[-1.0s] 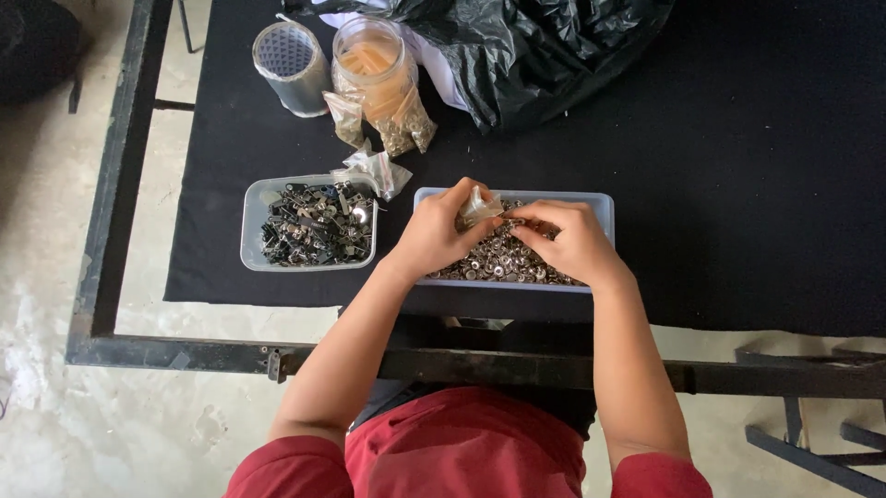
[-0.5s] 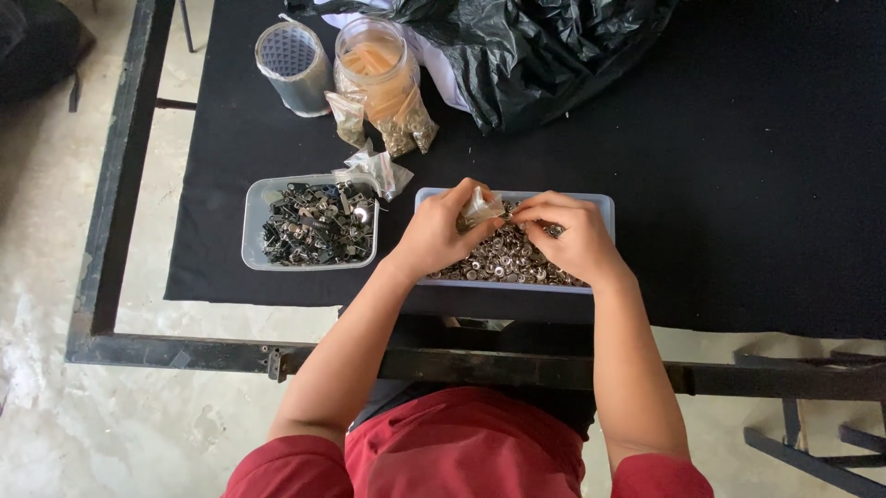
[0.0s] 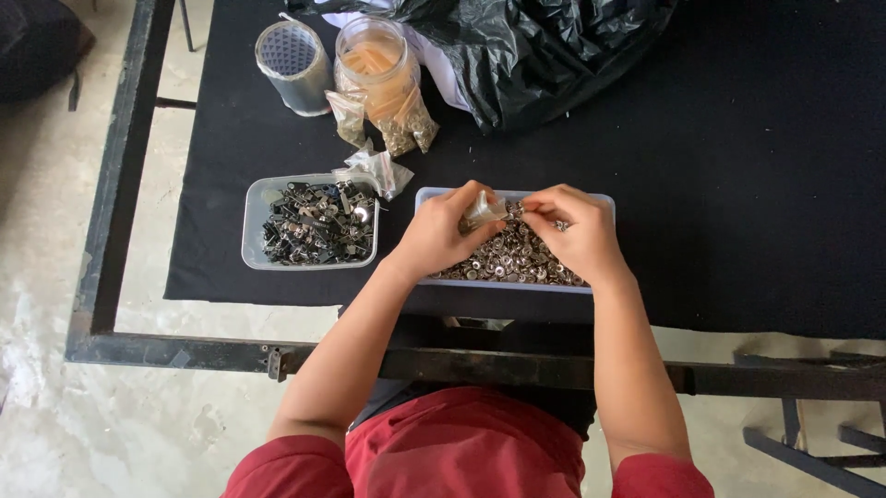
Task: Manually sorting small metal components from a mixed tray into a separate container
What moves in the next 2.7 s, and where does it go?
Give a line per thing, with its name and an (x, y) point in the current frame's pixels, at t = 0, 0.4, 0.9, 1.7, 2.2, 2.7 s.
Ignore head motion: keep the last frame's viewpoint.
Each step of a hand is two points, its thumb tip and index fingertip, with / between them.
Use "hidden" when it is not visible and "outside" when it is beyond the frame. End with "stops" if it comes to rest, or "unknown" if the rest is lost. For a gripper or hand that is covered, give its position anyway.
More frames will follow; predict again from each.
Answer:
left hand: (499, 227)/(491, 204) (503, 240)/(496, 215) (496, 213)/(490, 192) (494, 207)/(478, 196) (494, 211)/(482, 194) (504, 230)/(493, 211)
right hand: (527, 214)/(523, 203) (515, 220)/(512, 217) (526, 202)/(526, 203) (511, 226)/(506, 219) (512, 222)/(505, 218) (521, 214)/(525, 210)

